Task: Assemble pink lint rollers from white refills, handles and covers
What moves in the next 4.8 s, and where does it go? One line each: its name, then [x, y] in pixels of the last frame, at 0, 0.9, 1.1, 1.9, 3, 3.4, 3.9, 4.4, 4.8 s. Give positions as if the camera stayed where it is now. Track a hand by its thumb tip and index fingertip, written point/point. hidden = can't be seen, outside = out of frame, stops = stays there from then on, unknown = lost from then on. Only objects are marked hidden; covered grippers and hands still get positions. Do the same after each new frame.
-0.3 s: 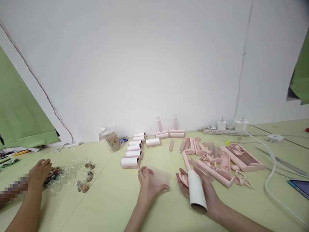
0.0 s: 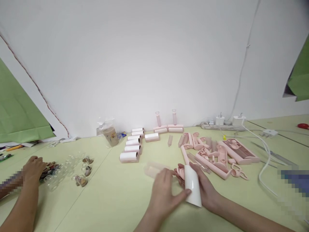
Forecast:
white lint refill roll: [193, 186] [193, 193] [193, 190] [183, 182] [180, 189] [181, 190] [180, 188] [184, 195] [187, 196]
pink roller frame: [186, 157] [186, 157] [186, 157] [186, 157] [186, 157] [190, 159] [200, 167] [196, 199] [197, 199]
round pink end plug: [181, 172] [188, 163] [189, 161] hidden hidden hidden hidden hidden hidden
round pink end plug: hidden [189, 170] [187, 167] hidden [181, 203] [182, 209] [186, 208] [190, 216] [192, 217]
left hand: [187, 188]/[175, 170] [198, 194]/[184, 173] [198, 194]/[181, 170] [177, 173]/[189, 175] [174, 169]/[186, 182] [169, 167]/[185, 179] [170, 169]/[175, 172] [177, 174]/[180, 175] [179, 176]/[182, 177]
right hand: [187, 163]/[181, 164] [187, 160]/[184, 155] [187, 161]/[185, 155] [192, 203]/[173, 195] [187, 199]/[173, 196] [176, 149]/[177, 146] [188, 153]/[188, 151] [187, 175]/[183, 169] [187, 177]/[184, 172]

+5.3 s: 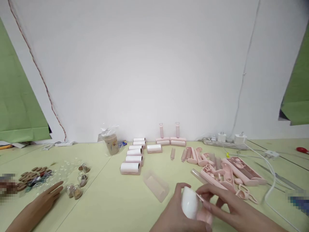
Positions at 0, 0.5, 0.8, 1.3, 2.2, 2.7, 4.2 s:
white lint refill roll: [190, 204] [200, 229] outside outside [189, 211] [210, 194] [191, 209]
translucent pink roller cover: [156, 185] [156, 185] [156, 185] [156, 185] [156, 185] [177, 191] [190, 212]
pink roller frame: [204, 213] outside outside outside [198, 210] [219, 191] [190, 197]
left hand: [209, 228]/[191, 190] outside/[207, 225] outside/[208, 225] outside [204, 231]/[193, 200] [163, 196]/[168, 182] [179, 215]/[183, 192]

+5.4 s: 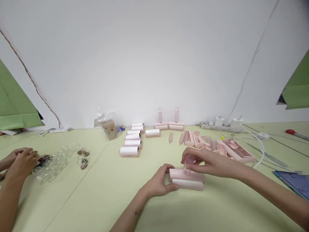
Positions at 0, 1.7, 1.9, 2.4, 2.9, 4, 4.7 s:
white lint refill roll: [187, 184] [192, 191] [193, 191] [194, 191] [193, 190] [196, 190] [196, 187]
translucent pink roller cover: [187, 187] [193, 193] [193, 194] [194, 194] [193, 193] [195, 193] [196, 190]
pink roller frame: [187, 175] [196, 183] [196, 183] [197, 183] [195, 183] [198, 182] [199, 180]
translucent pink handle: [188, 165] [193, 170] [192, 168] [191, 169] [190, 169] [192, 168] [192, 167]
pink heart-shaped handle cap: hidden hidden [223, 148] [194, 150] [192, 151] [195, 149] [195, 149]
left hand: [178, 189]/[175, 169] [204, 163]/[196, 167] [199, 163]/[196, 168] [176, 147]/[194, 166] [178, 147]/[195, 161] [185, 154]/[194, 166] [192, 156]/[189, 162]

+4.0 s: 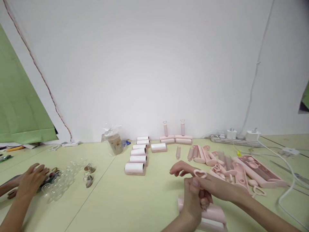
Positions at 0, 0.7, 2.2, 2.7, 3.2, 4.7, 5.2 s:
white lint refill roll: [208, 224] [208, 222] [201, 139] stops
translucent pink roller cover: [208, 228] [209, 226] [200, 141] stops
pink roller frame: [209, 213] [210, 213] [200, 136] stops
translucent pink handle: [200, 195] [201, 195] [200, 128] stops
pink heart-shaped handle cap: [200, 174] [200, 176] [200, 120] stops
white lint refill roll: [135, 168] [135, 168] hidden [171, 189] [194, 195] [199, 220] [206, 222]
translucent pink roller cover: [135, 173] [135, 173] hidden [165, 193] [179, 189] [163, 179] [163, 179]
round pink end plug: hidden hidden hidden hidden hidden [191, 227] [194, 220]
left hand: [192, 176]/[205, 190] [201, 179]/[199, 184] unknown
right hand: [188, 179]/[177, 182] [186, 181]/[177, 185] [197, 123]/[199, 120] [188, 187]/[177, 182] [194, 182]/[184, 181] [192, 206]/[192, 230] [194, 201]/[195, 224]

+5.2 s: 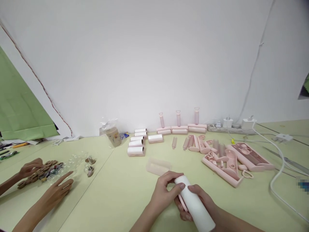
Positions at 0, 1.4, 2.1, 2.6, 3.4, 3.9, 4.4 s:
white lint refill roll: [195, 204] [185, 177] [180, 180] [178, 177] [183, 183] [184, 189] [193, 209]
pink roller frame: [194, 144] [194, 144] [194, 146] [197, 143] [192, 185] [195, 198] [198, 225]
round pink end plug: [183, 202] hidden [182, 198] [182, 193] [188, 204] hidden hidden
left hand: [184, 184]/[186, 177] [175, 163]/[189, 177] [172, 160]/[183, 166] [166, 161]/[173, 161] [175, 167]/[173, 159] [203, 211]/[187, 167] outside/[203, 201]
right hand: [184, 186]/[184, 206] [195, 217]/[172, 207] [189, 141]/[191, 138] [193, 144]/[191, 143] [187, 182]/[186, 173] [204, 185]/[200, 178] [210, 219]/[206, 218]

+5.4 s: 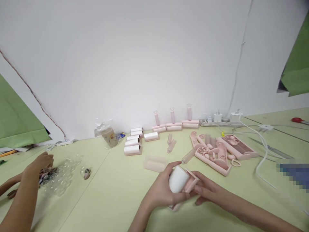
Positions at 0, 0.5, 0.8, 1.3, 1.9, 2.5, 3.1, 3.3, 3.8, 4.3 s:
white lint refill roll: [178, 180] [187, 185] [202, 173] [180, 183] [179, 187] [183, 188] [184, 189] [184, 190] [184, 190] [184, 194]
translucent pink roller cover: [155, 165] [155, 165] [168, 179] [183, 189] [183, 191] [184, 193] [184, 194] [184, 194] [184, 195] [184, 199]
pink roller frame: [189, 188] [197, 184] [198, 159] [176, 174] [177, 178] [182, 179] [183, 181] [183, 181] [183, 182] [184, 184]
translucent pink handle: [171, 146] [171, 146] [171, 146] [171, 146] [171, 146] [174, 157] [177, 169] [179, 170] [175, 171] [179, 174]
left hand: [189, 196]/[181, 164] [179, 186]/[166, 152] [167, 187]/[156, 159] [176, 197]/[170, 175] [177, 198]/[171, 175] [177, 202]/[170, 171] [177, 201]/[172, 176] [178, 200]/[172, 176] [178, 200]/[172, 172] [175, 198]/[173, 170]
right hand: [194, 184]/[183, 177] [194, 174]/[183, 171] [198, 160]/[193, 155] [174, 176]/[173, 173] [176, 182]/[175, 180] unknown

